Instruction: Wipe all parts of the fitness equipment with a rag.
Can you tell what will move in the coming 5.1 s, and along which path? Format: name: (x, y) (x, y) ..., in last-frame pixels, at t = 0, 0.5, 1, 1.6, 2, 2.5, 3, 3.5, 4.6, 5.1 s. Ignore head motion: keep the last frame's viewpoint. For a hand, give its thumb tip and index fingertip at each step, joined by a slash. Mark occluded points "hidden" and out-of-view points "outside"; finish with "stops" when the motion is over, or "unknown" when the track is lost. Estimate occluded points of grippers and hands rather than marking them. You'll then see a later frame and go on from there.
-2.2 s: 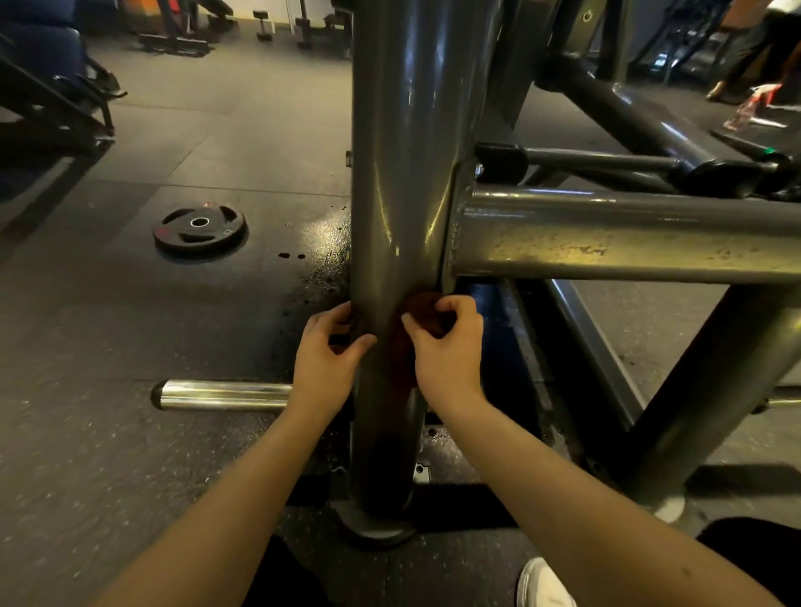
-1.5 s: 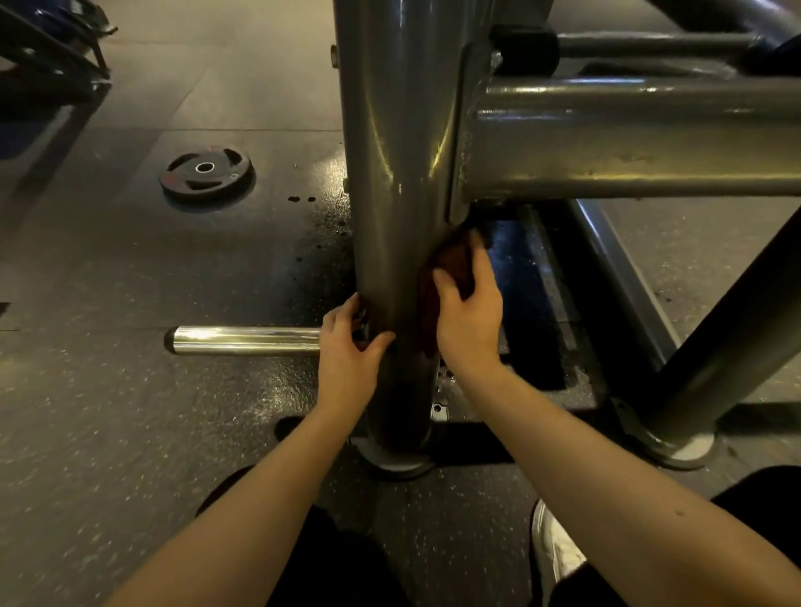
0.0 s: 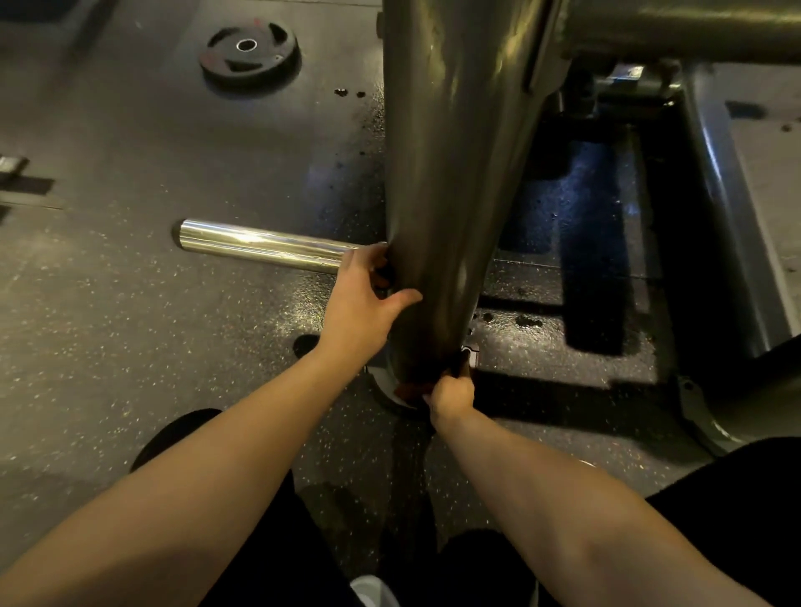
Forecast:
dark red rag: (423, 386) (435, 312) (422, 252) outside (416, 156) (444, 125) (429, 284) (424, 325) (420, 372) (428, 332)
left hand: (418, 291)/(388, 244) (415, 299)/(405, 270) (427, 228)/(418, 191) outside (427, 167)/(417, 140) (467, 142)/(434, 107) (442, 293)/(420, 284) (440, 333)/(414, 324) (442, 379)/(404, 366) (456, 335)/(413, 328)
right hand: (444, 374)/(449, 356) (450, 310)/(445, 299) (478, 166)/(424, 189) (510, 139)/(539, 90) (497, 200)/(502, 134) (512, 222)/(509, 153) (496, 287)/(487, 225) (492, 318)/(492, 243) (472, 354)/(481, 277) (478, 345)/(472, 281)

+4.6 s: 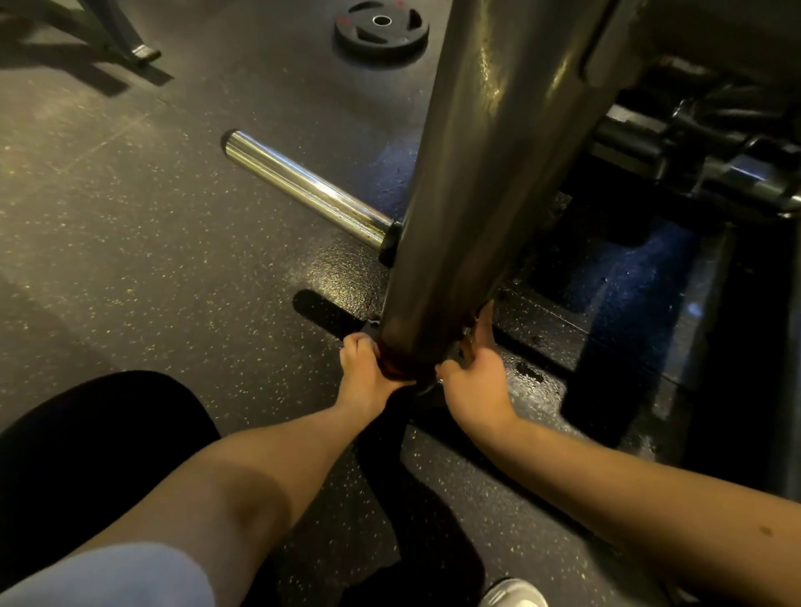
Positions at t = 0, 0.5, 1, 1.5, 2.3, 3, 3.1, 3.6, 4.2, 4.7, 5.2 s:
dark red rag: (393, 367) (411, 325) (459, 225) (457, 214) (428, 259) hidden hidden hidden hidden hidden hidden
left hand: (411, 383)/(380, 354) (438, 341)/(397, 314) (495, 250)/(434, 212) (486, 238)/(429, 206) (423, 261)/(411, 252) unknown
right hand: (445, 366)/(485, 291) (454, 358)/(476, 293) (483, 311)/(478, 271) (495, 276)/(500, 225) (506, 292)/(513, 251) unknown

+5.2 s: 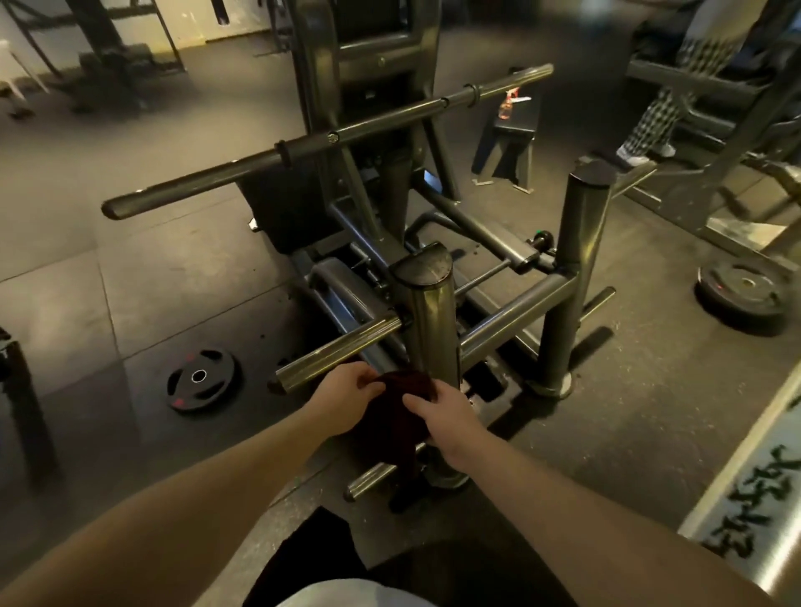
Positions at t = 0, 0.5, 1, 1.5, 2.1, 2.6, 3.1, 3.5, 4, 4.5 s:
dark red rag: (394, 415) (364, 357) (320, 344) (354, 325) (355, 330) (325, 350) (303, 361) (354, 335) (291, 382) (266, 346)
left hand: (381, 382)/(384, 381) (305, 359)/(308, 345) (283, 375)/(285, 376) (279, 378)/(290, 364) (278, 378)/(276, 372) (277, 378)/(272, 375) (277, 378)/(271, 373) (277, 379)/(273, 376) (263, 360)/(269, 351) (265, 335)/(269, 324)
right hand: (405, 396)/(407, 384) (367, 333)/(379, 327) (297, 354)/(311, 344) (355, 318)/(357, 312) (354, 325)/(356, 321) (319, 340)/(319, 339) (302, 361)/(326, 342) (356, 317)/(382, 308) (296, 371)/(323, 357) (295, 346)/(311, 340)

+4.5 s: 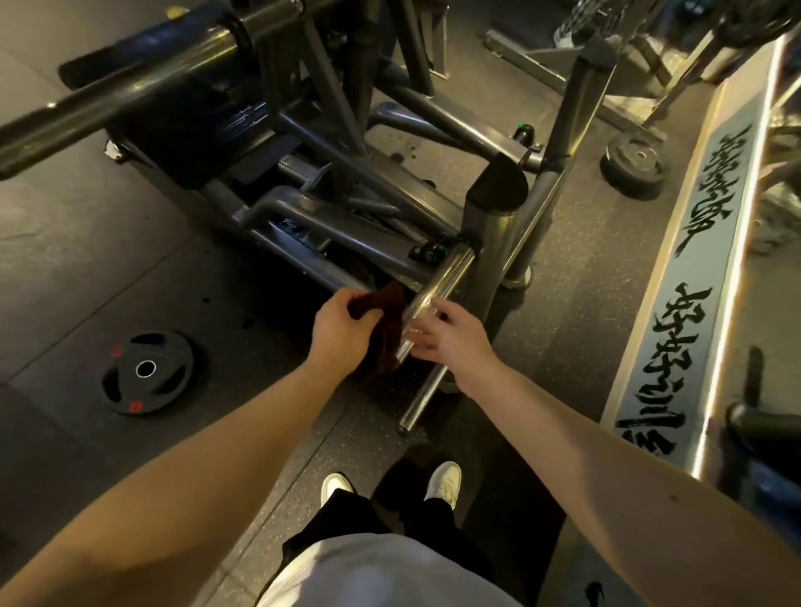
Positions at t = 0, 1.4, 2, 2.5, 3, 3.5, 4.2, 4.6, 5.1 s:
dark red rag: (382, 323) (434, 282) (432, 283) (425, 340) (481, 411) (501, 436) (456, 401) (441, 372) (430, 377)
left hand: (377, 310)/(373, 296) (432, 289)/(426, 287) (430, 295)/(424, 289) (422, 345)/(419, 329) (480, 412)/(472, 380) (490, 437)/(485, 438) (439, 390)/(439, 389) (420, 400)/(421, 396) (413, 410)/(413, 405)
right hand: (423, 315)/(427, 301) (453, 290)/(452, 277) (452, 290)/(451, 279) (444, 334)/(427, 338) (492, 402)/(479, 393) (508, 427)/(498, 416) (471, 387)/(465, 381) (441, 382)/(431, 374) (433, 382)/(425, 372)

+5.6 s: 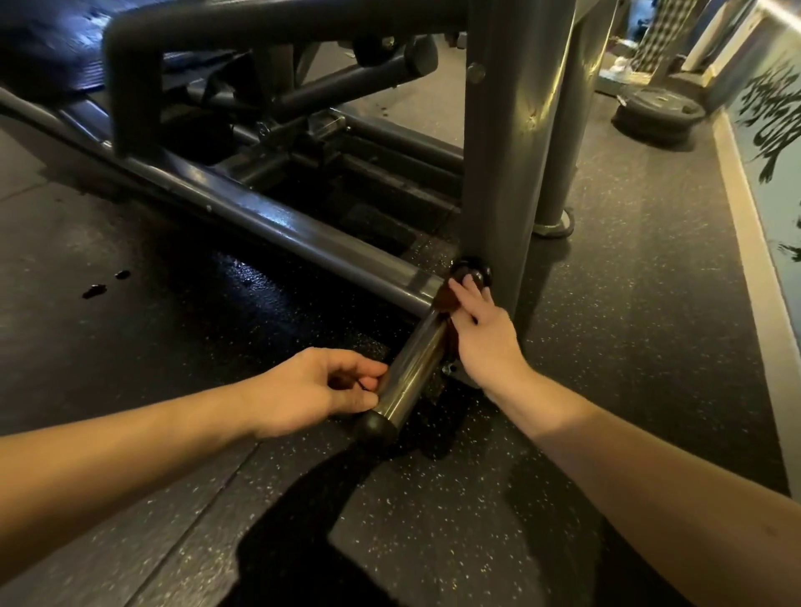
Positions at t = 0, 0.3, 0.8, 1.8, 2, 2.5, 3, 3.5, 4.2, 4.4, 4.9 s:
dark red rag: (453, 295) (412, 385) (423, 388) (423, 272) (439, 283) (390, 363) (416, 323) (418, 366) (425, 394) (429, 414) hidden
left hand: (369, 405)/(388, 372) (365, 410)/(381, 377) (374, 405)/(384, 376) (437, 266)/(427, 256) (452, 257)/(453, 272) (396, 364)/(387, 364) (430, 329)/(422, 324) (433, 385)/(419, 360) (413, 401)/(410, 372) (447, 429)/(434, 405) unknown
right hand: (457, 304)/(448, 274) (415, 394)/(418, 345) (422, 388)/(426, 344) (488, 327)/(491, 291) (477, 328)/(481, 295) (462, 344)/(447, 314) (472, 344)/(455, 314) (481, 324)/(462, 312) (454, 390)/(442, 359) (500, 404)/(472, 386) unknown

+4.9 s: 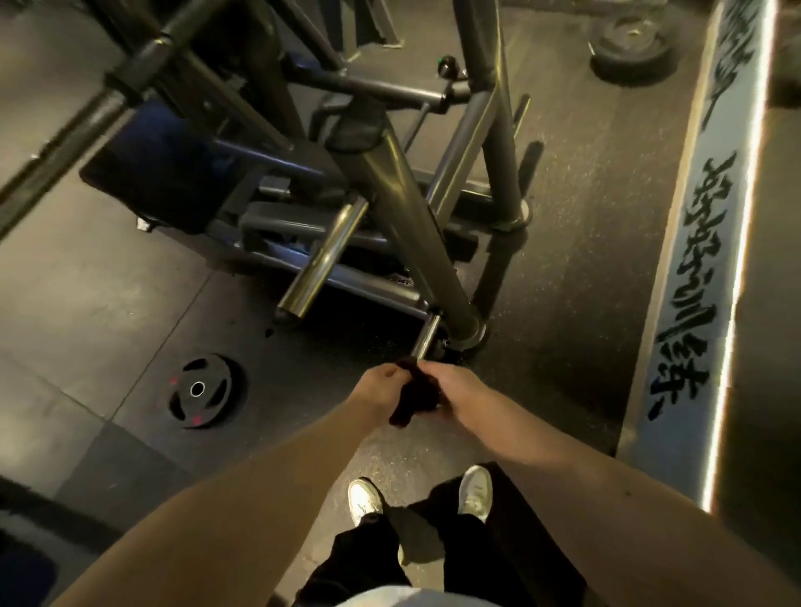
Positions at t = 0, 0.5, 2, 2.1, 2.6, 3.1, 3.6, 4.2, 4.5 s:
dark red rag: (414, 392) (305, 365) (148, 198) (156, 182) (164, 120) (190, 103) (178, 33) (184, 66) (197, 83)
left hand: (404, 374)/(410, 381) (293, 364)/(272, 341) (120, 179)/(133, 185) (130, 162)/(143, 165) (147, 103)/(152, 103) (163, 78)/(168, 79) outside (176, 42)/(183, 45) (192, 71)/(211, 98)
right hand: (415, 363)/(414, 375) (309, 350)/(299, 338) (144, 185)/(151, 190) (152, 171)/(163, 176) (171, 106)/(174, 111) (214, 92)/(209, 88) (185, 64)/(196, 43) (190, 34)/(181, 32) (188, 38)/(180, 34)

